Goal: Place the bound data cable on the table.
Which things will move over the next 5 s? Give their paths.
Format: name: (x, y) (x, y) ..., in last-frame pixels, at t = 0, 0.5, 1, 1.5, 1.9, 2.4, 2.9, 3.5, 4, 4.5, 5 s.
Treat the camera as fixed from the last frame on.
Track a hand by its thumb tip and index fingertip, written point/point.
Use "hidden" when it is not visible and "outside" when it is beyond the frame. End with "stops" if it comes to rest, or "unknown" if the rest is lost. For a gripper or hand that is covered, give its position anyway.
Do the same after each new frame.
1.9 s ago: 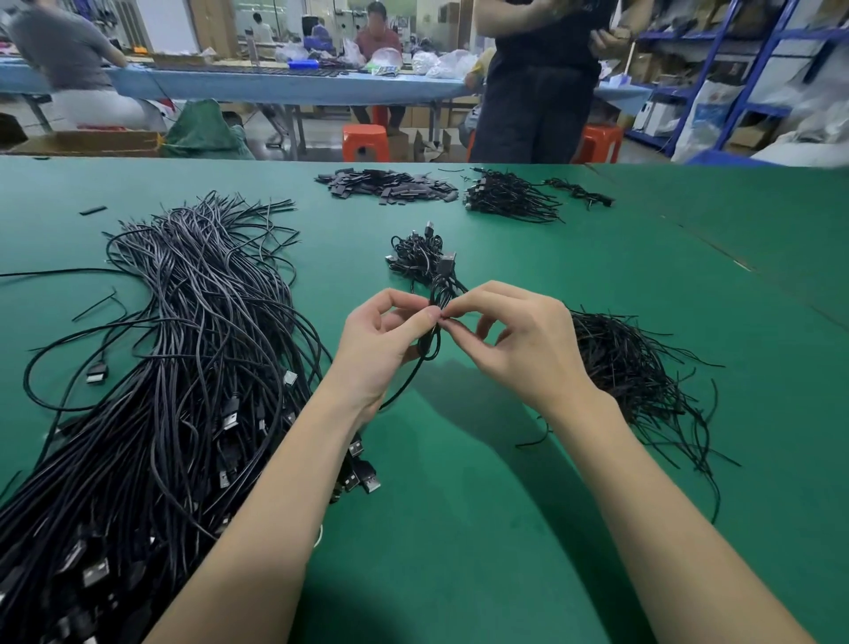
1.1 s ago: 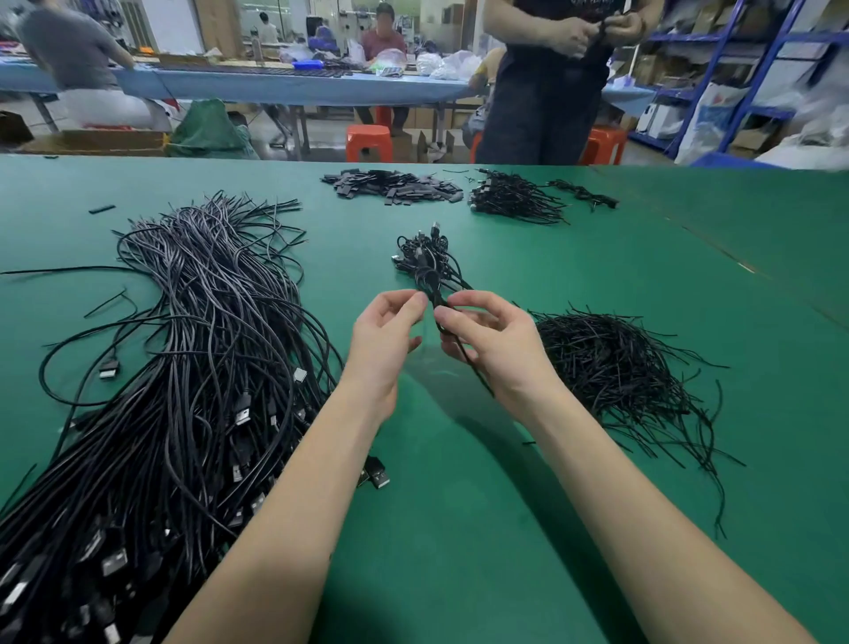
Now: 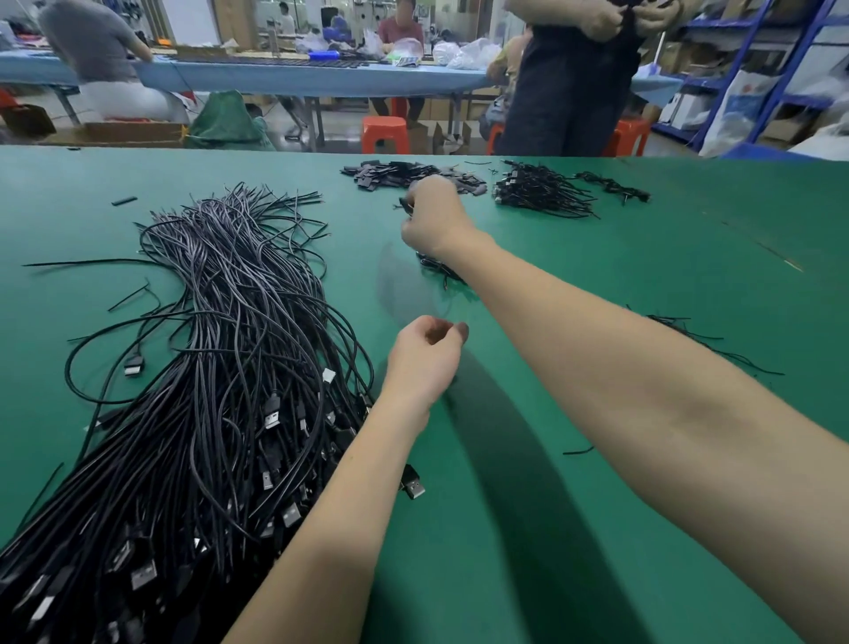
black USB data cable: (419, 219) (459, 256) (467, 261) hidden hidden hidden hidden hidden hidden hidden hidden
black USB data cable: hidden hidden hidden (381, 417) (401, 378) (512, 295) (516, 332) (613, 371) (568, 361) (496, 346) (510, 351)
left hand: (460, 320)/(460, 326) (462, 321)/(462, 336) (443, 289)/(440, 330) (398, 314)/(388, 342) (405, 311)/(402, 354) (516, 300)/(493, 344) (488, 246)/(486, 284) (395, 240)/(387, 269) (481, 265)/(527, 305) (433, 262)/(490, 266) (501, 310)/(536, 363)
right hand: (422, 222)/(425, 225) (429, 280)/(436, 261) (451, 323)/(445, 343) (382, 417)/(391, 419) (409, 392)/(409, 396) (512, 245)/(509, 260) (472, 385)/(465, 368) (552, 338)/(515, 362) (537, 330)/(534, 325) (506, 355)/(501, 349) (534, 308)/(532, 300)

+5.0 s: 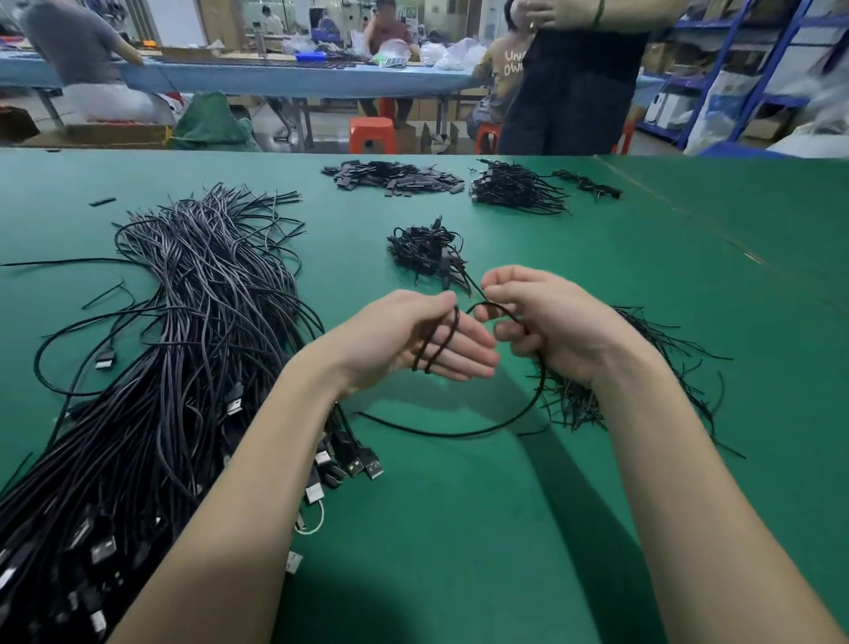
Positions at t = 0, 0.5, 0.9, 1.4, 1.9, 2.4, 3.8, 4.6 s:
black USB data cable: (464, 339) (411, 294) (447, 342) (410, 303) (404, 293) (442, 314) (473, 313) (447, 310)
left hand: (454, 299)/(487, 349) (378, 244)/(435, 242) (450, 299)/(488, 345) (390, 268)/(439, 269) (387, 249)/(426, 265) (430, 265)/(420, 297) (461, 332)/(467, 330) (438, 312)/(438, 310)
right hand: (489, 298)/(485, 290) (459, 385)/(454, 377) (485, 318)/(490, 302) (431, 342)/(415, 347) (436, 343)/(425, 345) (457, 288)/(436, 292) (460, 299)/(461, 318) (540, 392)/(560, 399)

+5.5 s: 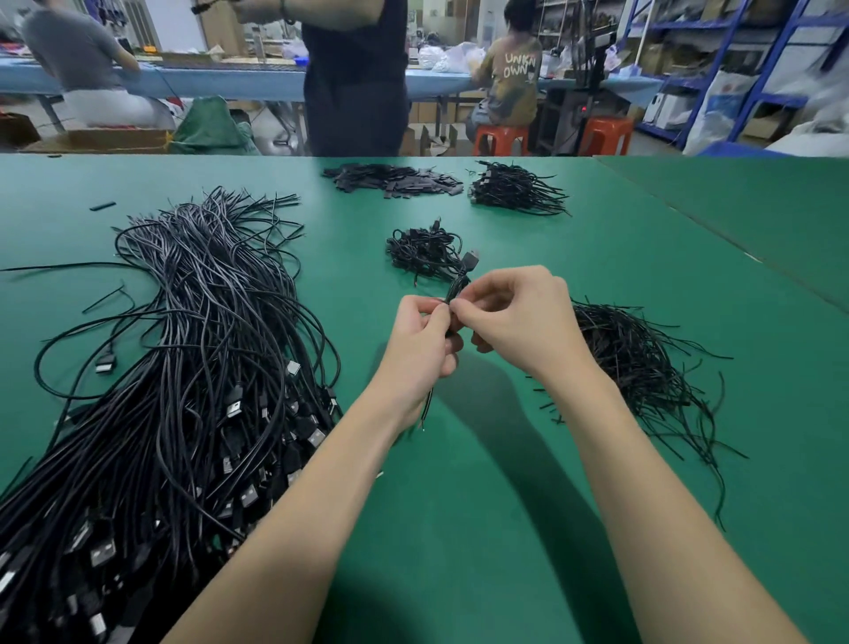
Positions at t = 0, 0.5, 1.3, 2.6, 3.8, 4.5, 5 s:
black USB data cable: (448, 308) (452, 299) (481, 313) (443, 320) (441, 308) stops
short black twist tie: (447, 304) (436, 292) (495, 303) (457, 303) (453, 294) (447, 292) (449, 301)
left hand: (446, 308)/(446, 309) (442, 291)/(439, 309) (477, 307)/(473, 323) (458, 317)/(461, 312) (446, 294)/(442, 283) (442, 294)/(436, 279) (442, 301)/(441, 288)
right hand: (462, 302)/(460, 310) (454, 308)/(458, 311) (493, 296)/(476, 274) (458, 295)/(463, 308) (467, 316)/(460, 292) (453, 308)/(451, 298) (452, 305)/(452, 312)

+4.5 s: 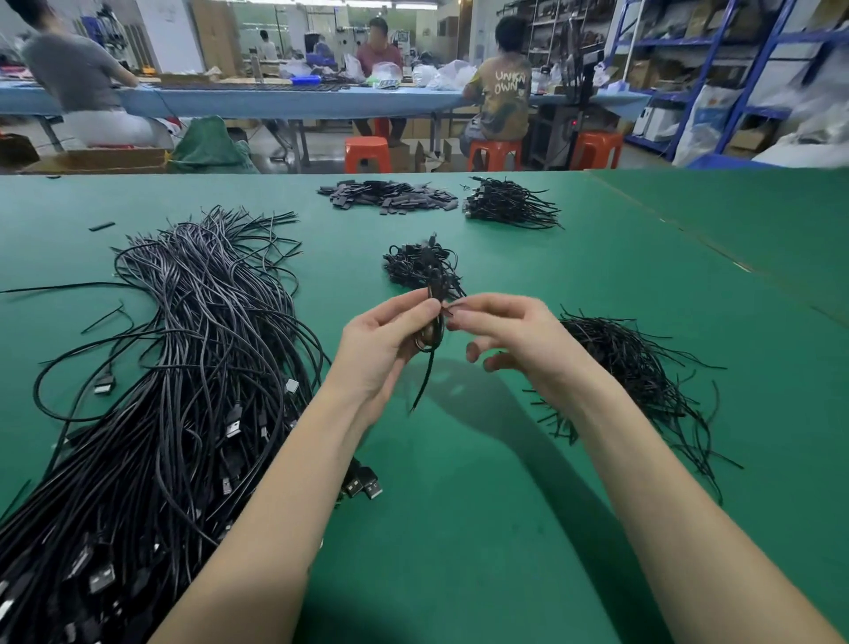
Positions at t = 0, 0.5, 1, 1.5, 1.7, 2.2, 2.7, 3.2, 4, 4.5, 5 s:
black USB data cable: (431, 323) (433, 325) (422, 319) (429, 319) (419, 318) (426, 320) (425, 319) (438, 313) (429, 316) (424, 308) (422, 268)
short black twist tie: (443, 308) (445, 316) (437, 310) (442, 308) (435, 308) (438, 309) (438, 309) (451, 304) (441, 312) (424, 304) hidden
left hand: (438, 310)/(432, 295) (439, 316)/(437, 304) (425, 308)/(426, 295) (434, 308)/(433, 292) (423, 307)/(423, 295) (432, 308)/(431, 294) (426, 309)/(428, 297) (441, 305)/(440, 288) (433, 313)/(431, 292) (415, 300)/(417, 294) (411, 329)/(411, 332)
right hand: (450, 324)/(447, 313) (448, 321)/(449, 328) (445, 331)/(443, 298) (445, 311)/(448, 318) (441, 325)/(451, 296) (441, 313)/(448, 318) (447, 327)/(444, 304) (454, 307)/(458, 315) (449, 315)/(456, 323) (434, 314)/(444, 300) (435, 266)/(428, 268)

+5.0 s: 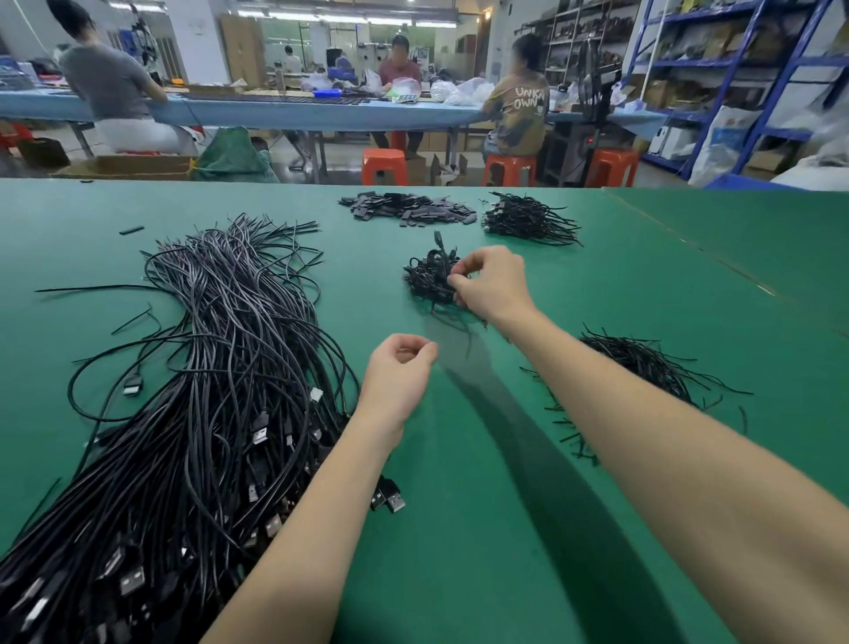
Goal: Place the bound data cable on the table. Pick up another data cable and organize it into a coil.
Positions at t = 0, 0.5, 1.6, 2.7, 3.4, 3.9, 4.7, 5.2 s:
black USB data cable: hidden hidden hidden (494, 349) (461, 369) (485, 392) (446, 330) (481, 371)
left hand: (433, 342)/(433, 345) (428, 342)/(429, 345) (362, 323)/(352, 359) (497, 320)/(505, 381) (406, 277)/(421, 297) (397, 272)/(433, 263) (392, 266)/(445, 264) (471, 326)/(509, 373)
right hand: (458, 280)/(452, 282) (448, 295)/(447, 293) (366, 416)/(336, 393) (501, 275)/(500, 279) (486, 304)/(431, 387) (491, 404)/(484, 436) (469, 405)/(466, 409) (501, 332)/(497, 327)

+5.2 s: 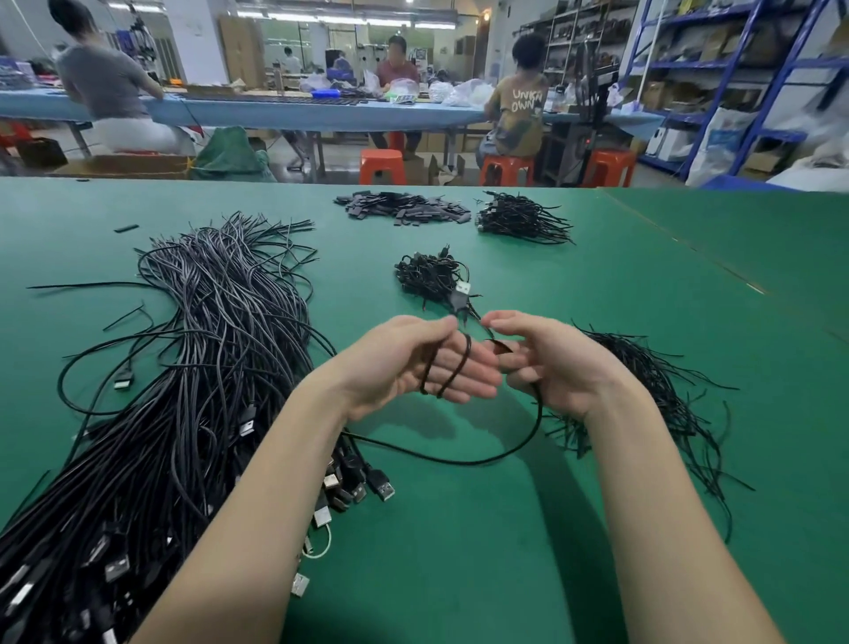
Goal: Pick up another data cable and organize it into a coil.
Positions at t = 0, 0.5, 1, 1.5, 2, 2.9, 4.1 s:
black USB data cable: (467, 365) (429, 330) (407, 326) (451, 345) (443, 333) (416, 328) (445, 318)
left hand: (457, 320)/(493, 366) (395, 278)/(441, 293) (387, 268)/(432, 270) (442, 302)/(484, 331) (439, 304)/(470, 328) (407, 275)/(420, 294) (444, 313)/(463, 320)
right hand: (488, 327)/(484, 322) (420, 391)/(418, 394) (499, 350)/(488, 329) (488, 359)/(473, 331) (483, 318)/(450, 303) (455, 372)/(449, 381) (464, 304)/(443, 311)

